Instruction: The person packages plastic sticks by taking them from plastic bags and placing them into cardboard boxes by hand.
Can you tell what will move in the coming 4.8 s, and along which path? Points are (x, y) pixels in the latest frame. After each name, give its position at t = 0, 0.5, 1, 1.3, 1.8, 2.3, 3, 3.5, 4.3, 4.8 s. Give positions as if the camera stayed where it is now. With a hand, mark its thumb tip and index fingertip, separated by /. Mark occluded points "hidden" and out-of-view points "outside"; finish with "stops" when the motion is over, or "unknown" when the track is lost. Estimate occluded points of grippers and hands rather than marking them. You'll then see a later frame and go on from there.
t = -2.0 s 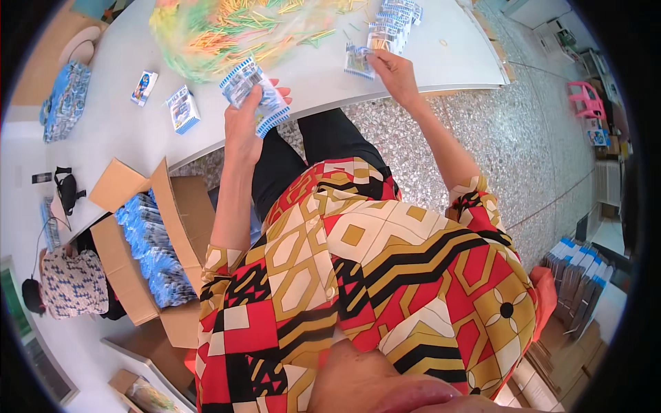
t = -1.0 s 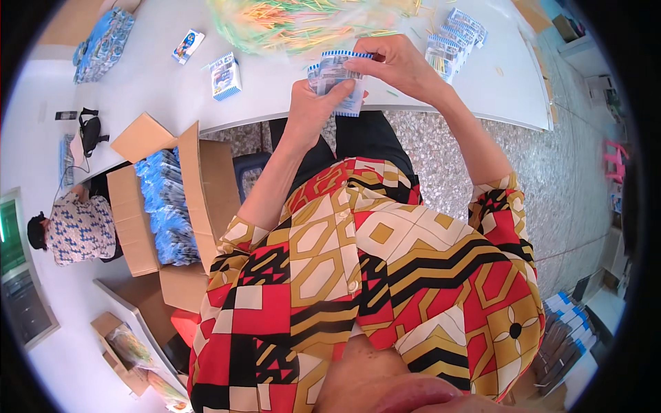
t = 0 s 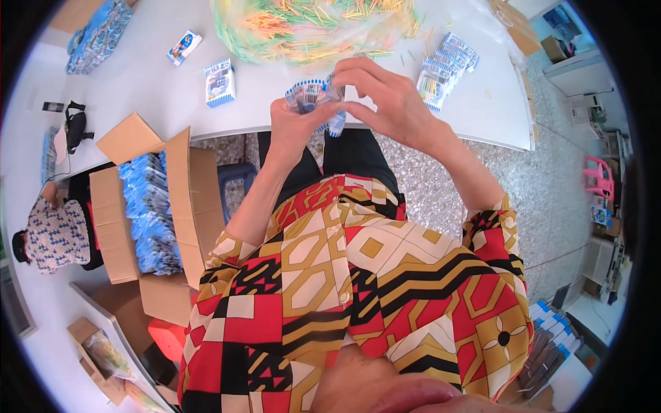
blue and white striped plastic packet: (329, 104) (333, 103) (336, 111) (329, 106) (330, 115) (341, 116) (336, 115) (340, 112) (316, 100) (318, 103)
blue and white striped plastic packet: (301, 97) (307, 100) (311, 107) (302, 106) (305, 110) (310, 109) (317, 114) (322, 116) (286, 111) (287, 117)
left hand: (335, 108)/(329, 98) (338, 105)/(337, 103) (339, 112)/(341, 110) (334, 110)/(335, 107) (335, 119)/(334, 113) (342, 117)/(341, 109) (346, 115)/(345, 112) (346, 119)/(342, 119) (318, 110)/(316, 99) (320, 113)/(319, 102)
right hand: (345, 102)/(340, 85) (355, 98)/(345, 73) (355, 101)/(348, 83) (355, 99)/(347, 79) (349, 105)/(342, 90) (359, 98)/(355, 84) (360, 114)/(355, 106) (367, 111)/(357, 105) (346, 21)/(345, 12) (347, 14)/(348, 8)

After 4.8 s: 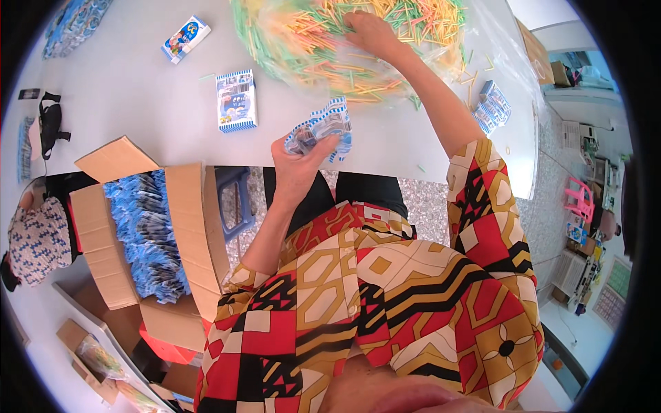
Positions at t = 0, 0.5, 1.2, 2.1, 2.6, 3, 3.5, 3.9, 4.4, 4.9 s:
blue and white striped plastic packet: (330, 127) (334, 129) (336, 131) (344, 131) (346, 134) (340, 134) (336, 132) (335, 124) (334, 112) (341, 110)
blue and white striped plastic packet: (299, 139) (302, 140) (303, 142) (311, 139) (313, 141) (308, 141) (303, 141) (300, 134) (299, 122) (308, 117)
bunch of green and yellow plastic sticks: hidden hidden hidden hidden hidden hidden hidden (401, 38) (373, 45) (402, 56)
left hand: (333, 138)/(331, 125) (335, 140)/(333, 127) (338, 142)/(337, 130) (346, 142)/(343, 130) (346, 145)/(344, 133) (340, 145)/(339, 132) (338, 143)/(335, 131) (331, 137)/(326, 124) (335, 124)/(330, 111) (338, 121)/(335, 114)
right hand: (350, 29)/(351, 23) (353, 28)/(358, 27) (339, 26)/(350, 22) (368, 50)/(362, 44) (363, 66)/(370, 47) (360, 57)/(362, 50) (356, 54)/(357, 49) (388, 40)/(391, 46) (368, 42)/(373, 43) (395, 66)/(392, 58)

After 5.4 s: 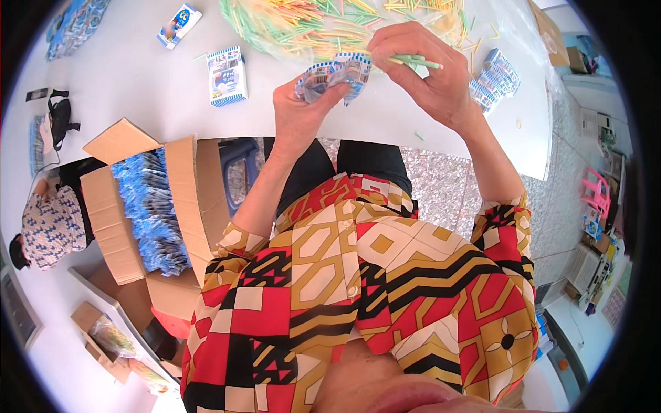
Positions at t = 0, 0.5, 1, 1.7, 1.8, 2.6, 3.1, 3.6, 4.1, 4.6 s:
blue and white striped plastic packet: (350, 76) (356, 81) (363, 84) (352, 83) (355, 82) (353, 80) (365, 90) (370, 94) (367, 90) (353, 86)
blue and white striped plastic packet: (312, 84) (316, 84) (322, 91) (313, 90) (314, 88) (318, 91) (323, 101) (326, 105) (325, 95) (317, 98)
bunch of green and yellow plastic sticks: (407, 60) (414, 57) (404, 47) (412, 45) (423, 46) (396, 49) (393, 57) (400, 60) (375, 82) (361, 79)
left hand: (344, 89)/(342, 77) (352, 92)/(349, 79) (353, 98)/(352, 82) (345, 96)/(340, 84) (347, 93)/(342, 82) (347, 91)/(339, 82) (350, 102)/(338, 96) (353, 106)/(344, 100) (359, 103)/(355, 90) (350, 102)/(344, 93)
right hand: (381, 61)/(377, 52) (395, 68)/(388, 58) (389, 59)/(381, 55) (394, 53)/(389, 40) (415, 70)/(412, 55) (384, 56)/(379, 48) (392, 70)/(386, 61) (396, 75)/(388, 66) (381, 73)/(377, 64) (391, 24)/(376, 7)

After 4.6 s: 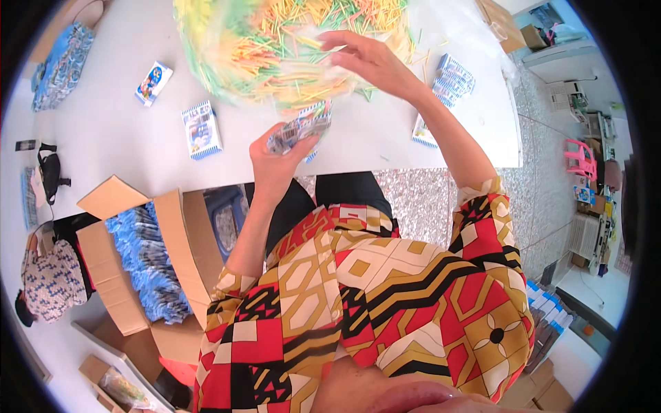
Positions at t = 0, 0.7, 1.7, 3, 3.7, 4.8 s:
blue and white striped plastic packet: (312, 123) (304, 130) (309, 120) (311, 123) (303, 119) (420, 130)
blue and white striped plastic packet: (282, 139) (272, 144) (282, 132) (284, 133) (276, 130) (301, 136)
small bunch of green plastic sticks: hidden hidden (348, 23) (319, 86) (319, 95) hidden
left hand: (311, 138)/(306, 131) (304, 140)/(299, 136) (309, 131)/(303, 122) (316, 132)/(311, 117) (311, 129)/(305, 116) (305, 126)/(315, 126)
right hand: (337, 59)/(323, 45) (344, 10)/(332, 6) (351, 21)/(349, 24) (320, 85)/(314, 78) (324, 91)/(302, 64) (433, 123)/(432, 115)

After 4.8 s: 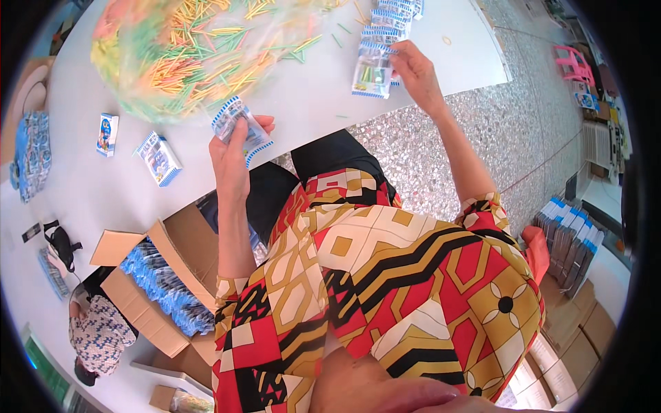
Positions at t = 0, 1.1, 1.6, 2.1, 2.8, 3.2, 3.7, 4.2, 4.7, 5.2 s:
blue and white striped plastic packet: (373, 72) (397, 99) stops
blue and white striped plastic packet: (242, 130) (261, 123) (257, 117) (251, 126) (236, 122) (241, 129) stops
left hand: (240, 119)/(253, 114) (255, 123)/(260, 121) (260, 122)/(256, 127) (249, 122)/(246, 125) (236, 126)/(235, 137) (238, 135)/(239, 143) (241, 137)/(243, 139) (244, 136)/(246, 137) (241, 137)/(242, 135) (240, 138)/(241, 136)
right hand: (389, 59)/(385, 51) (261, 97)/(261, 92) (262, 114)/(243, 99) (257, 118)/(242, 116) outside outside outside outside outside outside

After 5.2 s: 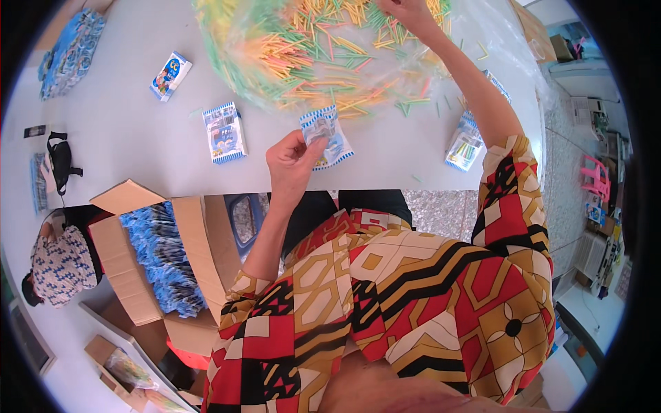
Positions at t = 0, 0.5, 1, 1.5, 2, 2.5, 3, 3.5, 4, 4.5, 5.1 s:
blue and white striped plastic packet: (326, 137) (324, 127) (326, 128) (332, 130) (332, 134) (332, 136) (337, 137) (321, 122) (313, 115) (325, 117) (330, 116)
bunch of mostly green plastic sticks: hidden (360, 40) (345, 65) (339, 76) (351, 80) (349, 88) (356, 84) (356, 88) (347, 95) (341, 96) (352, 68)
left hand: (322, 140)/(322, 140) (320, 130)/(318, 134) (321, 130)/(318, 131) (326, 135)/(322, 135) (326, 133)/(327, 135) (328, 135)/(326, 137) (331, 139)/(327, 139) (320, 126)/(313, 128) (314, 123)/(305, 125) (318, 125)/(313, 120) (323, 128)/(316, 127)
right hand: (382, 0)/(380, 1) (359, 49)/(360, 47) (337, 75)/(328, 68) (331, 89)/(323, 80) (339, 96)/(330, 87) (343, 98)/(337, 95) (354, 97)/(346, 91) (349, 99)/(345, 100) (342, 107)/(328, 99) (338, 107)/(349, 108) (343, 75)/(337, 67)

